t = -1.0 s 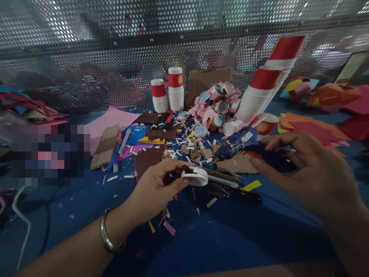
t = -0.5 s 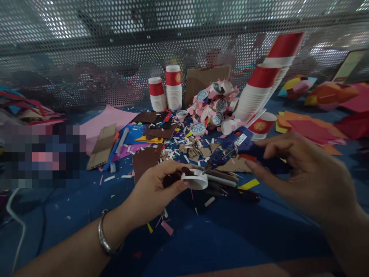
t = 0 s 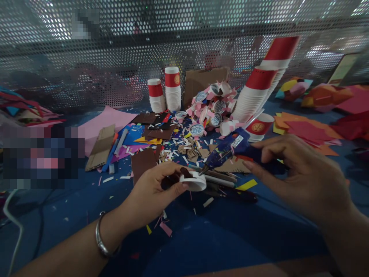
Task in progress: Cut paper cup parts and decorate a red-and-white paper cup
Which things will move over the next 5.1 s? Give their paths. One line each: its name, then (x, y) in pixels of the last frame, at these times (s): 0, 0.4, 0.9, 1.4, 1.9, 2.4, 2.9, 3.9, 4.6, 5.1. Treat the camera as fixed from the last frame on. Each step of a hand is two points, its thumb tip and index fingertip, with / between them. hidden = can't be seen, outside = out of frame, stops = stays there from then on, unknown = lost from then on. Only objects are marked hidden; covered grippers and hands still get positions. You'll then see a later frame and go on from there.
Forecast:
white paper cup base with brown tabs: (193, 181) (193, 182) (192, 182) (191, 180) (196, 181) (189, 171) (189, 172) (188, 174) (188, 176) (182, 161)
blue hot glue gun: (239, 145) (240, 146) (240, 145) (241, 144) (245, 141) (247, 139) (246, 141) (246, 141) (246, 141) (249, 139)
left hand: (188, 183)/(190, 178) (191, 182)/(192, 176) (187, 183)/(189, 177) (186, 179)/(185, 172) (180, 182)/(193, 174) (183, 175)/(183, 170) (185, 178)/(183, 173) (184, 179)/(185, 176) (182, 179)/(183, 180) (184, 171)/(179, 160)
right hand: (247, 160)/(264, 163) (250, 160)/(266, 165) (250, 159)/(267, 165) (248, 158)/(267, 165) (249, 158)/(274, 165) (250, 158)/(274, 162) (249, 158)/(273, 165) (251, 158)/(277, 170) (254, 156)/(275, 170) (254, 152)/(271, 154)

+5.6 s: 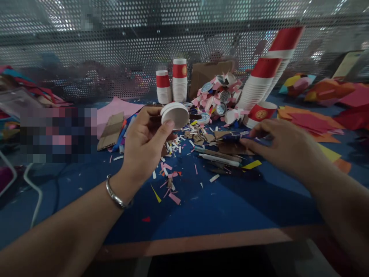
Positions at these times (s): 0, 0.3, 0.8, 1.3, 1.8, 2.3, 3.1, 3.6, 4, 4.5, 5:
white paper cup base with brown tabs: (175, 115) (168, 117) (171, 119) (175, 118) (173, 119) (177, 125) (188, 153) (189, 164) (190, 166) stops
blue hot glue gun: (239, 136) (248, 140) stops
small pink paper strip: hidden hidden hidden hidden hidden (181, 162) (200, 147) (198, 158) stops
left hand: (175, 121)/(169, 115) (170, 121)/(165, 115) (171, 123)/(167, 118) (174, 123)/(171, 118) (174, 124)/(169, 120) (179, 131)/(174, 126) (185, 155)/(189, 155) (188, 165)/(190, 165) (189, 168)/(193, 169) (190, 168)/(191, 170) (192, 168)/(191, 169)
right hand: (243, 142)/(252, 138) (193, 163)/(192, 165) (169, 166)/(168, 162) (170, 165)/(167, 165) (184, 172)/(181, 175) (188, 162)/(184, 164) (201, 148)/(203, 150) (203, 163)/(206, 160) (200, 166)/(203, 163) stops

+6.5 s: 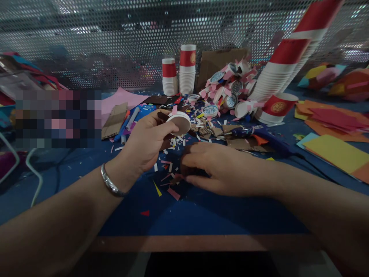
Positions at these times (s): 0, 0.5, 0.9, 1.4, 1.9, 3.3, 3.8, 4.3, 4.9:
white paper cup base with brown tabs: (179, 123) (178, 122) (180, 124) (185, 132) (184, 129) (202, 151) (202, 146) stops
small pink paper strip: (174, 110) (174, 109) (169, 117) (171, 127) (171, 128) (192, 141) (190, 136) (191, 137) (192, 139)
small pink paper strip: hidden hidden hidden hidden (199, 158) (203, 131) (202, 131) (202, 133) (204, 135)
left hand: (180, 127)/(176, 120) (181, 128)/(176, 120) (187, 133)/(176, 123) (190, 139)/(176, 131) (187, 139)/(179, 131) (202, 157)/(192, 151) (201, 149)/(206, 147) (192, 148)/(209, 145) (191, 152)/(203, 152)
right hand: (188, 177)/(186, 178) (183, 175)/(178, 177) (187, 169)/(183, 172) (193, 169)/(187, 174) (197, 152)/(195, 153) (200, 129)/(207, 124) (201, 134)/(200, 131) stops

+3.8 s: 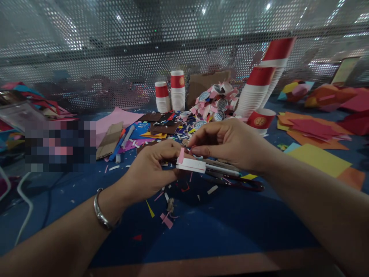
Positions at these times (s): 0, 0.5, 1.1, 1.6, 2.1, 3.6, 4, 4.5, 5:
small pink paper strip: (191, 152) (192, 153) (193, 155) (192, 154) (193, 148) (199, 155) (197, 154) (195, 153) (195, 151)
left hand: (191, 168)/(196, 166) (184, 167)/(199, 164) (183, 170)/(194, 170) (187, 167)/(195, 166) (189, 168)/(201, 163) (179, 165)/(185, 169) (186, 165)/(190, 166) (184, 165)/(191, 163) (190, 166)/(192, 164)
right hand: (191, 154)/(189, 151) (192, 156)/(189, 151) (192, 154)/(189, 150) (190, 153)/(190, 152) (191, 148)/(195, 154) (195, 150)/(196, 145) (191, 156)/(194, 147) stops

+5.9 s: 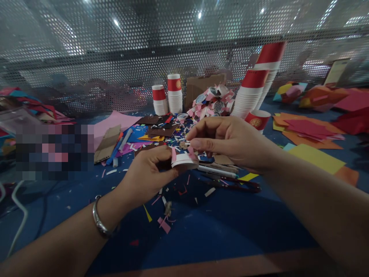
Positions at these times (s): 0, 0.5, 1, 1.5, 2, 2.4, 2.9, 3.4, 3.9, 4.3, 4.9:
white paper cup base with brown tabs: (184, 161) (184, 159) (178, 151) (179, 151) (183, 164) (158, 136) (170, 147) (181, 155) (182, 157) (185, 161) (187, 165)
blue hot glue gun: hidden hidden hidden hidden hidden (243, 150) (243, 150) (245, 140) (248, 132) (239, 137) (235, 137)
small pink paper strip: (174, 155) (172, 154) (166, 145) (166, 148) hidden hidden hidden hidden hidden hidden hidden
small pink paper strip: (191, 153) (190, 153) (182, 141) (177, 141) hidden hidden hidden hidden hidden hidden hidden
left hand: (185, 168)/(192, 159) (186, 166)/(189, 162) (187, 162)/(185, 155) (185, 156)/(168, 133) (190, 171)/(180, 163) (169, 141)/(155, 136) (178, 148)/(165, 150) (180, 161)/(177, 155) (181, 161)/(179, 157) (183, 164)/(183, 164) (184, 169)/(184, 169)
right hand: (186, 148)/(189, 142) (186, 157)/(186, 147) (187, 153)/(185, 137) (188, 163)/(186, 153) (185, 166)/(188, 158) (190, 152)/(192, 148) (226, 140)/(229, 143) unknown

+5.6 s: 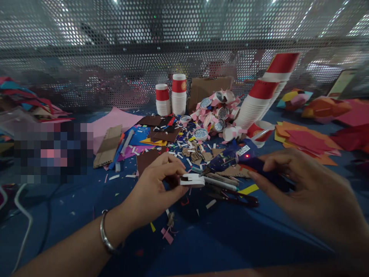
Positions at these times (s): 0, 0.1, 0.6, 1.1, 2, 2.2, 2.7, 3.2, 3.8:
white paper cup base with brown tabs: (192, 180) (192, 180) (191, 182) (187, 174) (191, 180) (192, 180) (191, 181) (187, 168) (164, 141)
blue hot glue gun: (243, 158) (244, 157) (246, 157) (247, 158) (250, 159) (251, 159) (251, 160) (257, 157) hidden
left hand: (189, 183)/(190, 184) (187, 183)/(190, 184) (178, 185)/(186, 187) (187, 180)/(186, 175) (187, 185)/(186, 184) (188, 185)/(186, 185) (188, 186)/(186, 186) (190, 176)/(185, 170) (167, 147)/(161, 145)

